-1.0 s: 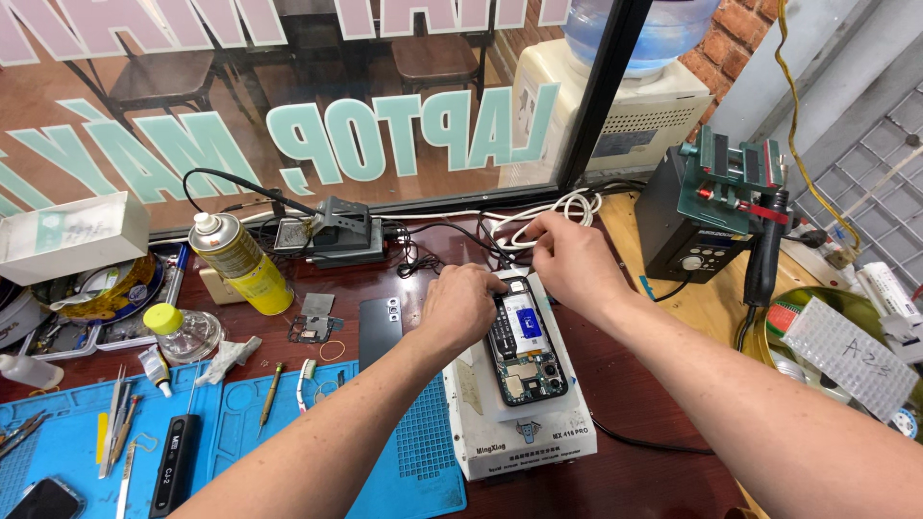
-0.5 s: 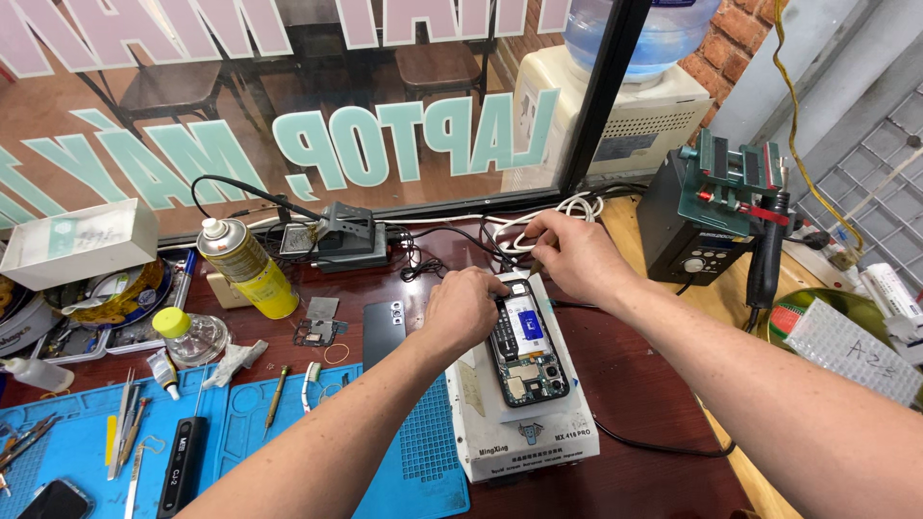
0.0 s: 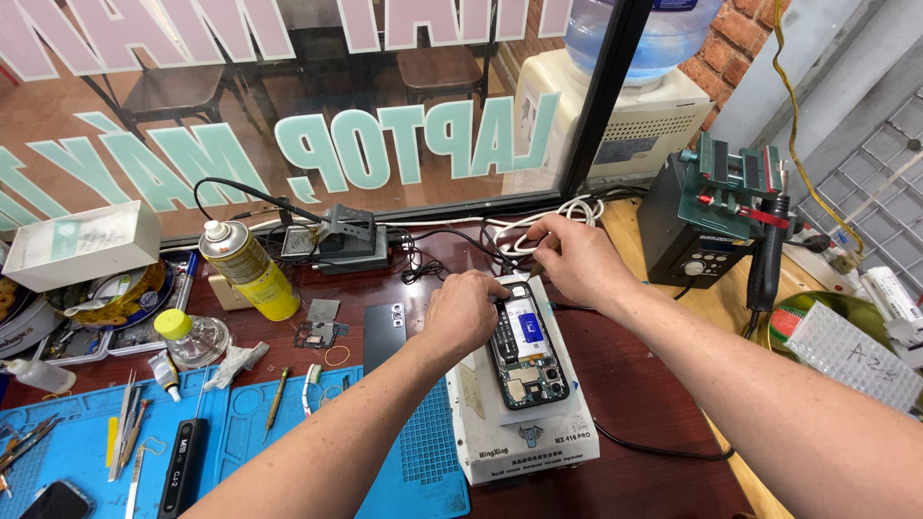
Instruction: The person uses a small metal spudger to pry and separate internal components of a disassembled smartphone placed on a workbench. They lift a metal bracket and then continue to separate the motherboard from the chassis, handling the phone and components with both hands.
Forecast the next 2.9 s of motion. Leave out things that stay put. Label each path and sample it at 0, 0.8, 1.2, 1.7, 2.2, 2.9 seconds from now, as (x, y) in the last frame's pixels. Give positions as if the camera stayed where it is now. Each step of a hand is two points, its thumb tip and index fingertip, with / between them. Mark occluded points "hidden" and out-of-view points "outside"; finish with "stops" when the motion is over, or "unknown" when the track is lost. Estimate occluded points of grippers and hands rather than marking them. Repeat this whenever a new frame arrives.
small metal spudger: (526, 251) (503, 263) (503, 259) (513, 254) (508, 252) (518, 253)
left hand: (487, 306)/(507, 297) (499, 306)/(500, 308) (492, 311)/(499, 306) (493, 312)/(499, 305) (493, 313)/(496, 305) (490, 277)/(498, 268)
right hand: (539, 252)/(534, 240) (511, 256)/(511, 251) (513, 254)/(503, 246) (531, 255)/(508, 246) (525, 254)/(517, 247) (536, 253)/(526, 245)

